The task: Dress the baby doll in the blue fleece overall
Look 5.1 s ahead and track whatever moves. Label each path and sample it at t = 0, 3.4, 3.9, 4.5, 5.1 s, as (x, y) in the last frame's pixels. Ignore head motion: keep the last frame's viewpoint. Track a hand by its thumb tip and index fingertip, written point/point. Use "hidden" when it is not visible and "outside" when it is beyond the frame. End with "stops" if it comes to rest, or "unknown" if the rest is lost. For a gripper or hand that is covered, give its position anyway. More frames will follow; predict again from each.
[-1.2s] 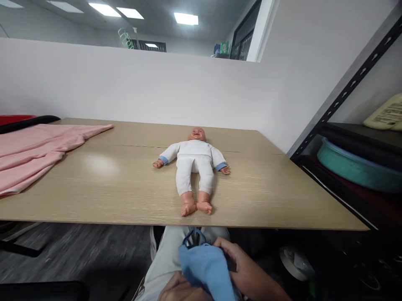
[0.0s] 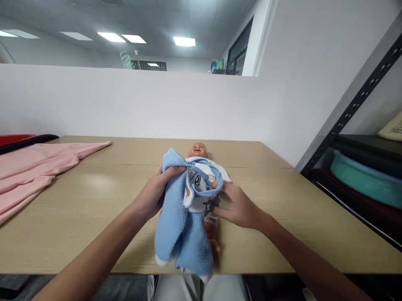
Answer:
blue fleece overall: (187, 213) (202, 158) (200, 200) (197, 199) (194, 224)
left hand: (186, 166)/(188, 166) (186, 162)/(189, 159) (191, 206)/(194, 196) (186, 196)/(184, 194) (181, 221)/(183, 210)
right hand: (211, 208)/(207, 190) (206, 147)/(196, 154) (211, 210)/(208, 204) (198, 201)/(197, 191) (191, 221)/(195, 220)

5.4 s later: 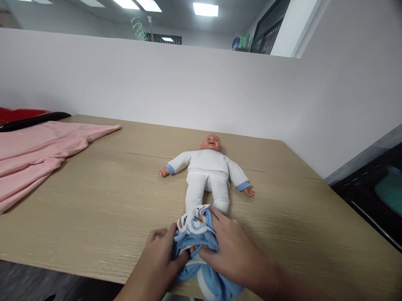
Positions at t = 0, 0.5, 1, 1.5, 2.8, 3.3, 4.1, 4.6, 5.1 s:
blue fleece overall: (201, 246) (206, 239) (207, 216) (214, 218) (223, 218) (223, 215) (223, 211) (225, 228) (230, 232)
left hand: (187, 247)/(190, 232) (189, 237)/(191, 222) (187, 215)/(189, 221) (188, 192)/(191, 192) unknown
right hand: (203, 245)/(199, 229) (209, 245)/(205, 234) (204, 236)/(204, 217) (231, 206)/(220, 195) (242, 210)/(232, 213) (241, 204)/(231, 211) (237, 217)/(229, 201) (229, 242)/(228, 229) (241, 232)/(233, 215)

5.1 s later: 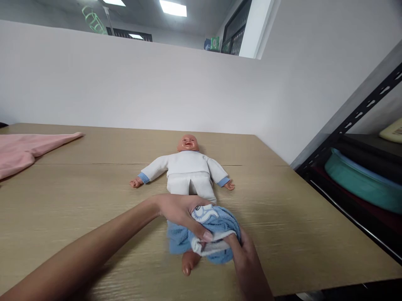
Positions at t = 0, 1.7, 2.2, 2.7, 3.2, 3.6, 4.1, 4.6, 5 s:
blue fleece overall: (209, 232) (214, 231) (209, 221) (199, 221) (196, 209) (192, 209) (189, 201) (188, 194) (189, 197)
left hand: (207, 249)/(216, 234) (212, 233)/(213, 208) (203, 225)/(211, 212) (179, 219)/(179, 206) (175, 195)/(174, 198) (172, 188)/(169, 188) (174, 183)/(175, 175) (174, 168)/(172, 169) (176, 164)/(175, 169)
right hand: (221, 230)/(213, 213) (237, 236)/(227, 225) (227, 222)/(224, 207) (226, 215)/(222, 210) (215, 189)/(210, 185) (216, 191)/(214, 192) (208, 171)/(205, 170) (200, 168)/(199, 169) (201, 168)/(202, 172)

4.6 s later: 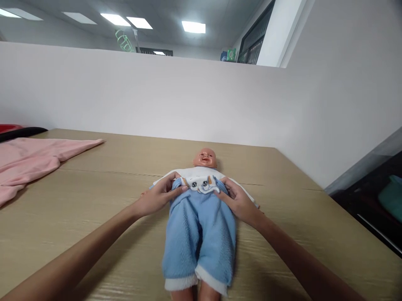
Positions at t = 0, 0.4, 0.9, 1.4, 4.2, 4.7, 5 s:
left hand: (186, 188)/(183, 188) (189, 182)/(186, 186) (177, 200)/(180, 198) (178, 192)/(180, 193) (170, 186)/(172, 186) (163, 190)/(165, 186) (161, 182)/(163, 181)
right hand: (215, 191)/(214, 191) (216, 188)/(217, 192) (225, 207)/(218, 198) (229, 196)/(222, 190) (159, 181)/(162, 179) (184, 173)/(169, 170) (178, 175)/(170, 175)

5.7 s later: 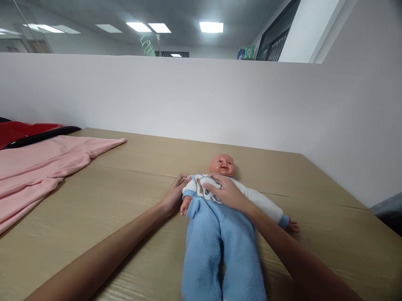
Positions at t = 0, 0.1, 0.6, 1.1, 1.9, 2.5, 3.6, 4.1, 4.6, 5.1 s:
left hand: (192, 177)/(191, 179) (194, 178)/(192, 179) (204, 174)/(202, 176) unknown
right hand: (204, 184)/(203, 181) (205, 183)/(204, 182) (215, 176)/(215, 177) (223, 177)/(223, 178) unknown

